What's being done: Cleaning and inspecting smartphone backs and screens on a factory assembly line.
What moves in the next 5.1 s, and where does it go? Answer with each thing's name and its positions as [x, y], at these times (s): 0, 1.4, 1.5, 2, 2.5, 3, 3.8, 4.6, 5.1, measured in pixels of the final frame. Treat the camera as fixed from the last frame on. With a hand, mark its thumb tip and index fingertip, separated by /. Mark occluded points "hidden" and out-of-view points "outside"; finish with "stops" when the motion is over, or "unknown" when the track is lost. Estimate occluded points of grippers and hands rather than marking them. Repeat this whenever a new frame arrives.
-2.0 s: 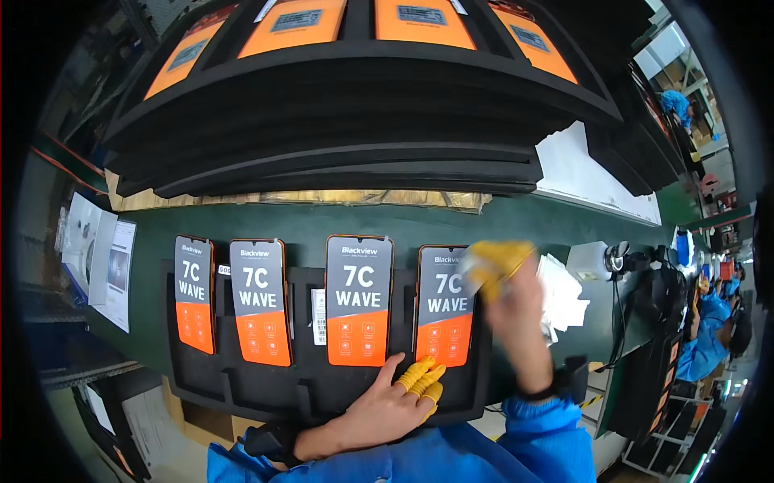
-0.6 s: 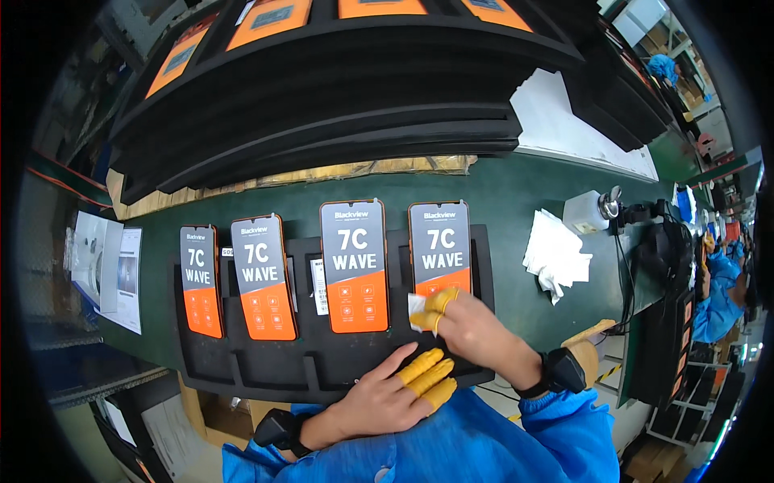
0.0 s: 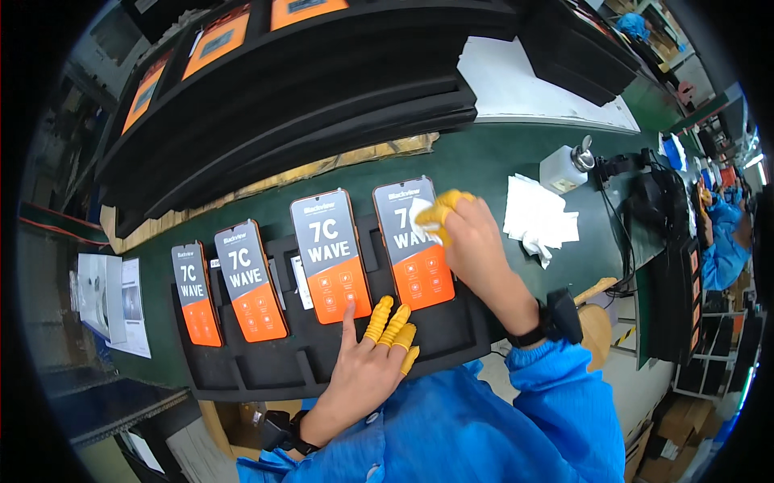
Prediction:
crumpled white wiping cloth: [422, 216] [306, 227] [307, 234] [328, 222] [326, 313] [345, 217] [338, 323] [470, 267] [369, 254]
left hand: [408, 355]/[403, 332] [377, 363]/[365, 350] [377, 362]/[365, 349] [372, 362]/[363, 344] [330, 368]/[327, 359] [342, 348]/[338, 338] [324, 342]/[319, 327] [193, 359]/[183, 349] [376, 343]/[369, 317]
right hand: [447, 229]/[435, 217] [333, 233]/[314, 225] [333, 243]/[316, 237] [352, 236]/[334, 223] [343, 319]/[328, 312] [373, 227]/[358, 222] [346, 345]/[341, 333] [474, 271]/[477, 257] [391, 259]/[381, 254]

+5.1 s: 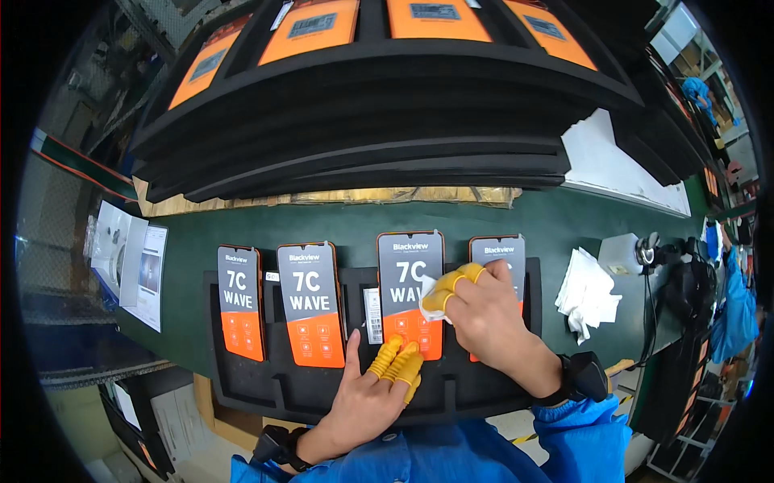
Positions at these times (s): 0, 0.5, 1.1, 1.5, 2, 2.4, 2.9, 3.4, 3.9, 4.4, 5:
crumpled white wiping cloth: [432, 299] [455, 217] [437, 231] [484, 206] [345, 323] [301, 255] [347, 247] [314, 280] [307, 346] [347, 267] [264, 311]
left hand: [412, 382]/[413, 357] [411, 378]/[415, 353] [408, 375]/[410, 354] [408, 374]/[410, 353] [338, 388]/[331, 371] [350, 393]/[344, 380] [348, 395]/[346, 378] [349, 395]/[346, 375] [269, 396]/[268, 391] [326, 388]/[318, 368] [277, 379]/[264, 361]
right hand: [452, 310]/[444, 304] [486, 219]/[477, 210] [462, 224]/[453, 218] [499, 209]/[495, 191] [369, 328]/[352, 310] [322, 262]/[311, 256] [359, 267]/[347, 252] [334, 295]/[316, 283] [331, 367]/[310, 352] [377, 286]/[353, 275] [293, 323]/[275, 312]

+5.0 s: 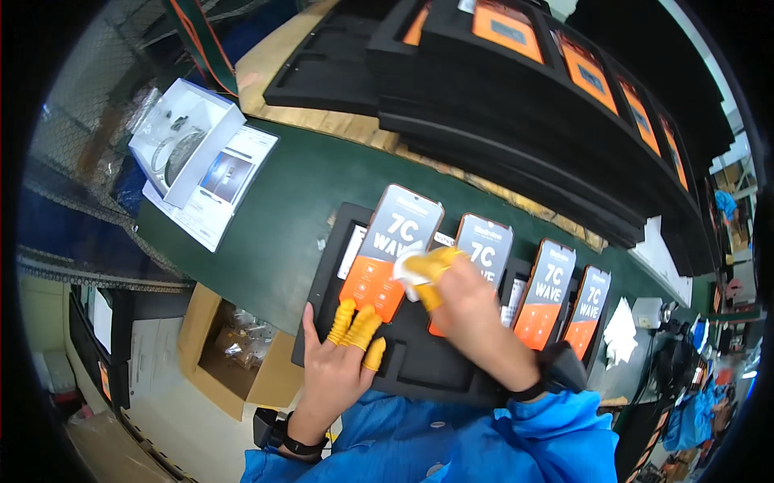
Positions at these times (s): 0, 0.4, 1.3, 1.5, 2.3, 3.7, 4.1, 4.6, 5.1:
crumpled white wiping cloth: [409, 268] [408, 188] [347, 277] [351, 302] [398, 283] [392, 189] [436, 176] [608, 290] [628, 284]
left hand: [377, 344]/[374, 321] [382, 349]/[379, 328] [350, 344]/[347, 329] [317, 327]/[311, 307] [347, 319]/[348, 298] [362, 325]/[352, 301] [354, 325]/[350, 302] [335, 318]/[333, 295] [530, 331]/[554, 281]
right hand: [435, 289]/[429, 273] [426, 207]/[417, 190] [364, 292]/[361, 285] [372, 322]/[365, 313] [413, 304]/[406, 289] [414, 193]/[402, 176] [454, 175]/[437, 154] [611, 295]/[617, 281] [539, 333]/[575, 302]

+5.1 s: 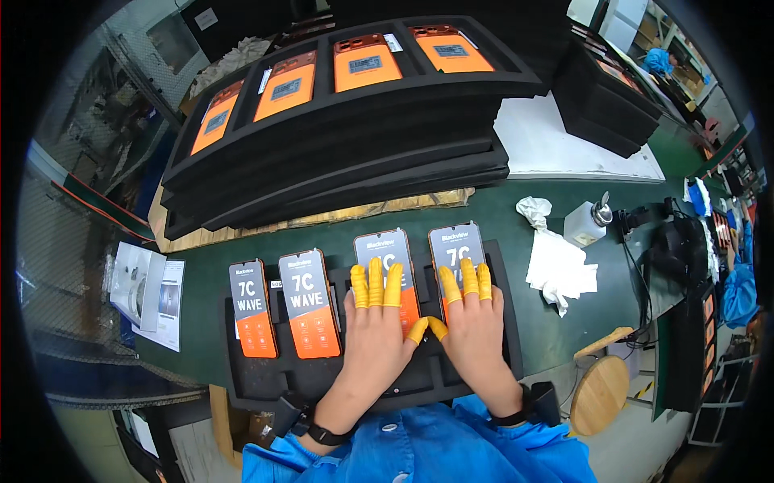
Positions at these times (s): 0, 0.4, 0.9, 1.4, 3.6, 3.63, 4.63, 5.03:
orange smartphone: [461, 273] [500, 268] [457, 275] stops
clear protective film: hidden hidden hidden hidden [458, 284] [458, 284] [457, 282] [502, 153]
left hand: [411, 324]/[387, 270] [412, 321]/[387, 265] [356, 298]/[347, 269] [291, 290]/[276, 268] [323, 364]/[312, 328] [321, 361]/[312, 327] [457, 372]/[449, 354] [461, 374]/[449, 357]
right hand: [437, 319]/[449, 271] [505, 301]/[515, 262] [481, 296]/[480, 267] [487, 287]/[484, 270] [465, 323]/[462, 307] [468, 333]/[465, 317] [468, 310]/[462, 298] [561, 115]/[554, 102]

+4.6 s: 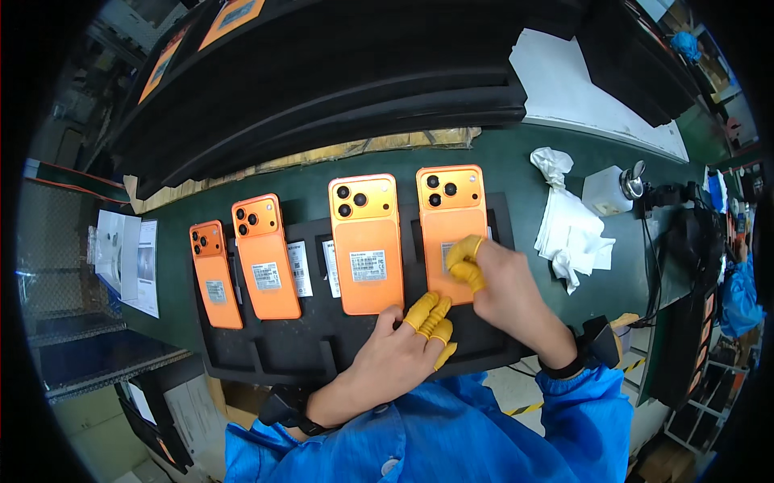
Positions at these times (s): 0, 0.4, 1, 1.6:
clear protective film: [456, 243] [529, 87] [395, 362] [349, 312]
left hand: [448, 347]/[441, 326] [452, 349]/[440, 329] [396, 372]/[394, 354] [364, 381]/[368, 374]
right hand: [467, 276]/[461, 261] [612, 55]/[603, 37] [418, 366]/[409, 330] [497, 259]/[502, 233]

